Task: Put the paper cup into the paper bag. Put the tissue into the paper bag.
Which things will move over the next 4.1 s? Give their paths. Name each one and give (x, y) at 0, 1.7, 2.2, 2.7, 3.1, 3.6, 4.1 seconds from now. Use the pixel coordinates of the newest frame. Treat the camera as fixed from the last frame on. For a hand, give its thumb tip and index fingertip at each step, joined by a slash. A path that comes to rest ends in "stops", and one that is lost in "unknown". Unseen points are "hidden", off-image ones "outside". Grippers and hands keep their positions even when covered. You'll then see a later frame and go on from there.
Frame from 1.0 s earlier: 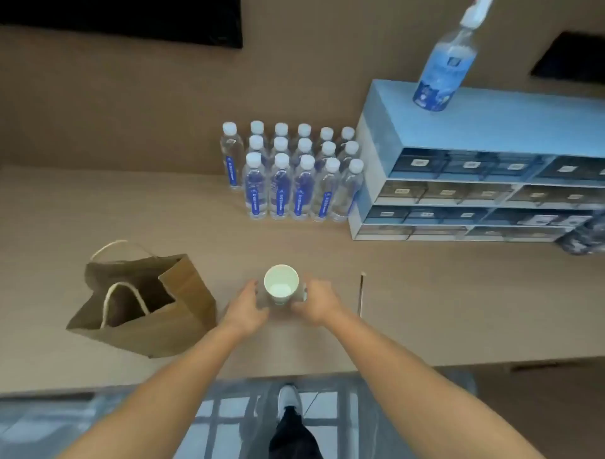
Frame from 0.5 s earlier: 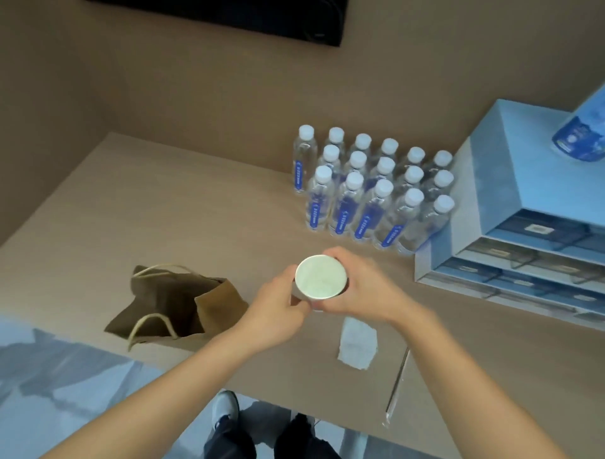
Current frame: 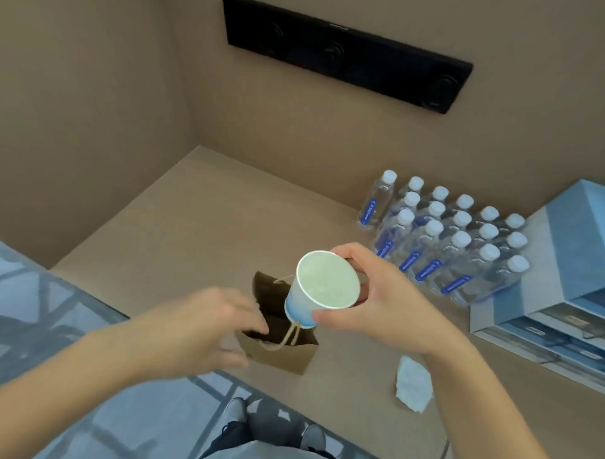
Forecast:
white and blue paper cup: (321, 288) hidden (265, 329) stops
white tissue: (414, 384) (414, 384) (414, 384) (392, 381) (360, 299) (277, 293) (262, 308)
left hand: (247, 371)/(273, 339) (245, 336)/(255, 344) (233, 317)/(228, 291) (237, 327)/(226, 292) (234, 318)/(224, 290) (238, 318)/(224, 288) (236, 311)/(222, 286)
right hand: (313, 317)/(322, 264) (263, 325)/(266, 324) (397, 372)/(404, 347) (399, 379)/(406, 383) (384, 304)/(365, 288) (291, 300)/(276, 298) (279, 314)/(273, 318)

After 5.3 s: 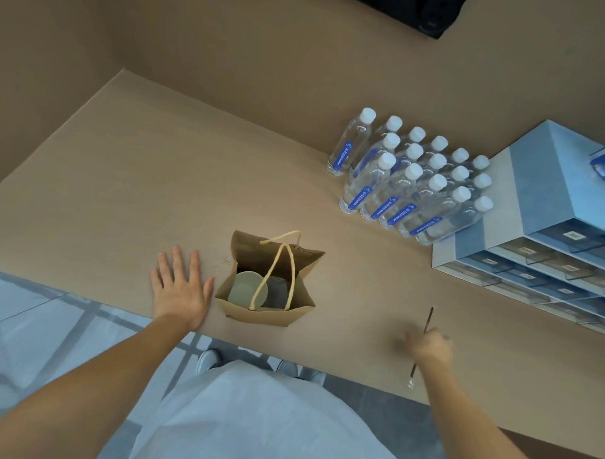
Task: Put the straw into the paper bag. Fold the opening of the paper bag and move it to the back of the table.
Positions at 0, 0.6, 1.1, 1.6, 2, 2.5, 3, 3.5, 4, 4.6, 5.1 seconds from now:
brown paper bag: (268, 282) (268, 282) (268, 282) (268, 282) (268, 282) (270, 284) (275, 296) (266, 298) (257, 297) (255, 282) (274, 200)
thin dark wrapped straw: (422, 346) (412, 352) (398, 232) (334, 213) (299, 256) (276, 286) hidden hidden hidden hidden hidden
left hand: (208, 280)/(190, 251) (207, 285)/(191, 250) (211, 277)/(192, 249) (210, 278)/(190, 249) (210, 279)/(190, 249) (206, 303)/(239, 283) (232, 284)/(229, 269) (239, 286)/(250, 280) (247, 279)/(248, 273) (231, 261)/(238, 257) (258, 161)/(264, 159)
right hand: (409, 335)/(425, 343) (385, 361)/(389, 363) (349, 245)/(347, 240) (316, 240)/(314, 237) (322, 255)/(312, 239) (320, 317)/(304, 297) (314, 302)/(321, 298) (285, 302)/(292, 289) (281, 288)/(281, 286) (291, 271)/(287, 269) (314, 180)/(312, 180)

